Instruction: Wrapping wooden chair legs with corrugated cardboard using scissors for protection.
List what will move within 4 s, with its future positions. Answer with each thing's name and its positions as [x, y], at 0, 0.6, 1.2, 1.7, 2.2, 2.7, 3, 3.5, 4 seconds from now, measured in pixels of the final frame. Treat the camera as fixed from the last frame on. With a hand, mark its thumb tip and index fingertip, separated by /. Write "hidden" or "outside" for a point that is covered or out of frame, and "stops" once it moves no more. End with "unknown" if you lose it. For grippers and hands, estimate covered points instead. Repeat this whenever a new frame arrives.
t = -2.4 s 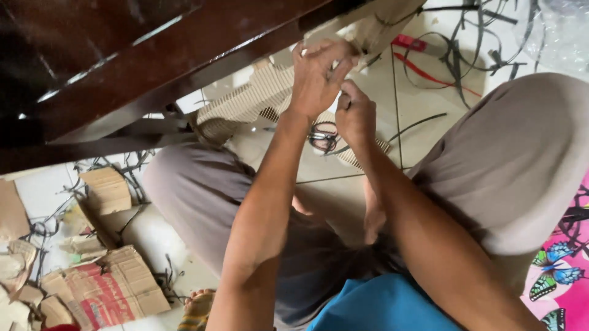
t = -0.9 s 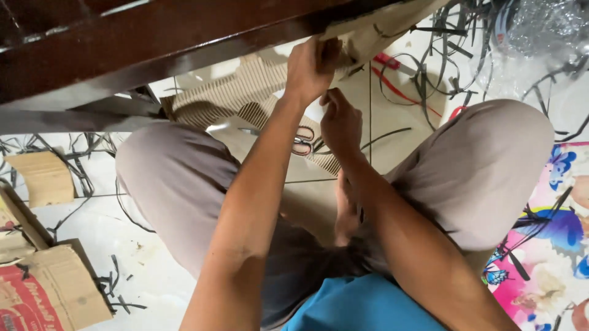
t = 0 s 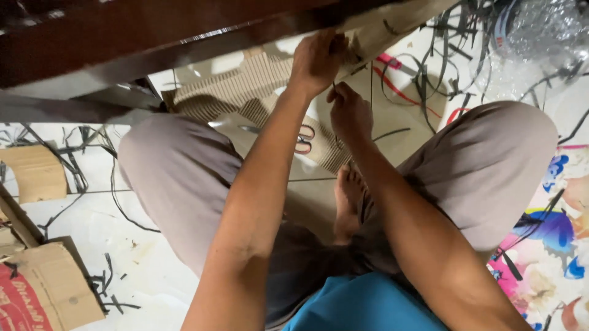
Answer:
long corrugated cardboard wrap: [262, 78] [260, 67] stops
black plastic tie strip: [334, 86] [344, 64] [348, 46] [346, 49] [345, 50] [340, 57] [346, 59] [334, 59] [337, 65]
left hand: [340, 40]/[341, 33] [348, 43]/[346, 42] [340, 46]/[351, 32] [341, 53]/[346, 47] [341, 54]/[347, 45] [332, 50]/[341, 37] [349, 53]/[344, 48] [326, 31]/[320, 34] [331, 39]/[326, 36]
right hand: [341, 98]/[331, 101] [352, 68]/[346, 66] [350, 52]/[345, 53] [351, 50]/[357, 51] [348, 55]/[346, 49] [347, 63]/[343, 55] [352, 60]/[350, 60] [337, 73]/[334, 67] [342, 86]/[336, 78]

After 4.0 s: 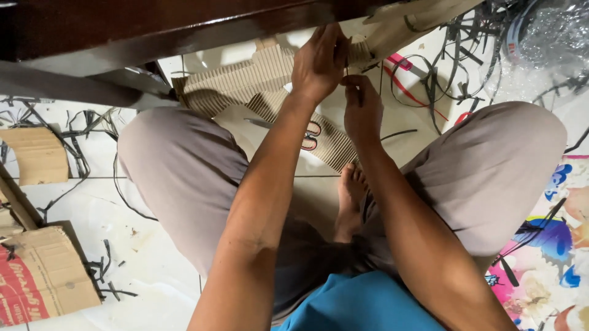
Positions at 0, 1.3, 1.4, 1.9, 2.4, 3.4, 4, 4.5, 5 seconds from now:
scissors with black and red handles: [306, 134] [287, 127] [291, 127] [299, 130] [306, 130] [339, 126] [340, 100] [343, 102] [348, 97]
black plastic tie strip: [347, 72] [339, 69] [340, 73] [343, 77] [331, 69] [330, 66] [322, 70] [323, 71] [318, 79]
left hand: [343, 46]/[338, 43] [339, 84]/[341, 87] [336, 81]/[341, 81] [337, 82]/[340, 81] [325, 79]/[326, 75] [321, 71]/[320, 70] [325, 66]/[327, 65] stops
right hand: [351, 92]/[345, 84] [329, 127]/[324, 124] [326, 132]/[323, 130] [326, 154]/[327, 150] [326, 152]/[324, 145] [358, 139]/[345, 143] [362, 113]/[345, 106] [361, 115]/[341, 106] [358, 116]/[346, 104]

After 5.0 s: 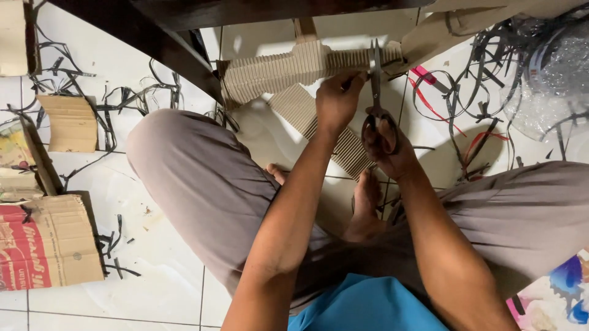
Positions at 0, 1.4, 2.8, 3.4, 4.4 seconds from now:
scissors with black and red handles: [376, 101] [332, 164] [294, 168] stops
black plastic tie strip: [350, 82] hidden hidden [313, 128] hidden
left hand: [360, 72]/[360, 74] [290, 87]/[289, 92] [232, 67]/[240, 45] [237, 75]/[241, 83] [254, 90]/[264, 88]
right hand: [382, 121]/[370, 109] [326, 131]/[322, 126] [254, 92]/[245, 64] [323, 135]/[322, 133] [253, 96]/[259, 83]

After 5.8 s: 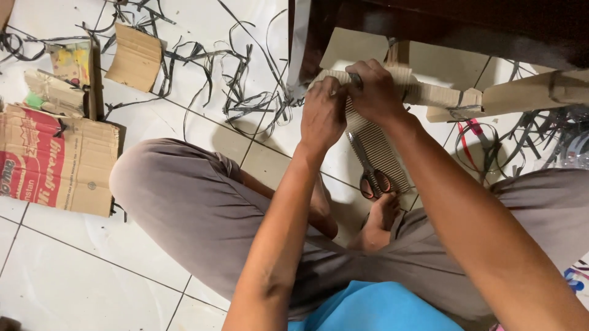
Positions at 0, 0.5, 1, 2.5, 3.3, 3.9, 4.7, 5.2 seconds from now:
black plastic tie strip: [355, 79] [354, 77] [349, 80] [349, 92] [349, 88] [352, 85] [352, 99] [350, 103]
left hand: [345, 98]/[349, 91] [352, 96]/[353, 100] [351, 86]/[352, 94] [347, 90]/[349, 89] [342, 88]/[347, 84] [357, 90]/[355, 89] [346, 73]/[344, 72] [351, 85]/[347, 81]
right hand: [350, 87]/[349, 72] [360, 78]/[356, 81] [351, 92]/[348, 88] [355, 94]/[357, 95] [357, 97]/[351, 95] [356, 89]/[353, 92] [355, 113]/[353, 109] [355, 119]/[345, 113]

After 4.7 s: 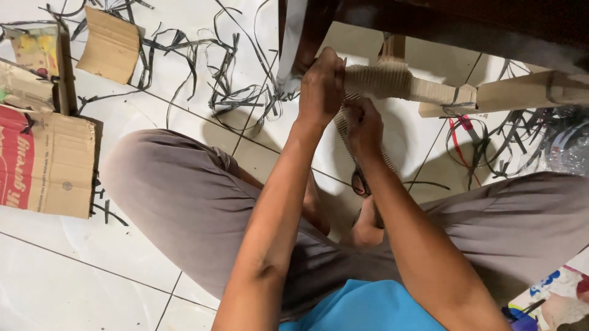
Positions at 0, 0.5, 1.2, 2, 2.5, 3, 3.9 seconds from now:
black plastic tie strip: [345, 96] [343, 99] [344, 103] [341, 112] [344, 109] [342, 97] [347, 80]
left hand: [339, 68]/[337, 67] [345, 81]/[341, 77] [343, 85]/[347, 82] [344, 83]/[348, 73] [344, 83]/[347, 76] [344, 75]/[346, 67] [344, 80]/[349, 70]
right hand: [349, 110]/[347, 105] [349, 117]/[338, 109] [350, 113]/[340, 108] [346, 125]/[339, 124] [350, 121]/[343, 123] [350, 101]/[344, 100] [345, 86]/[341, 83]

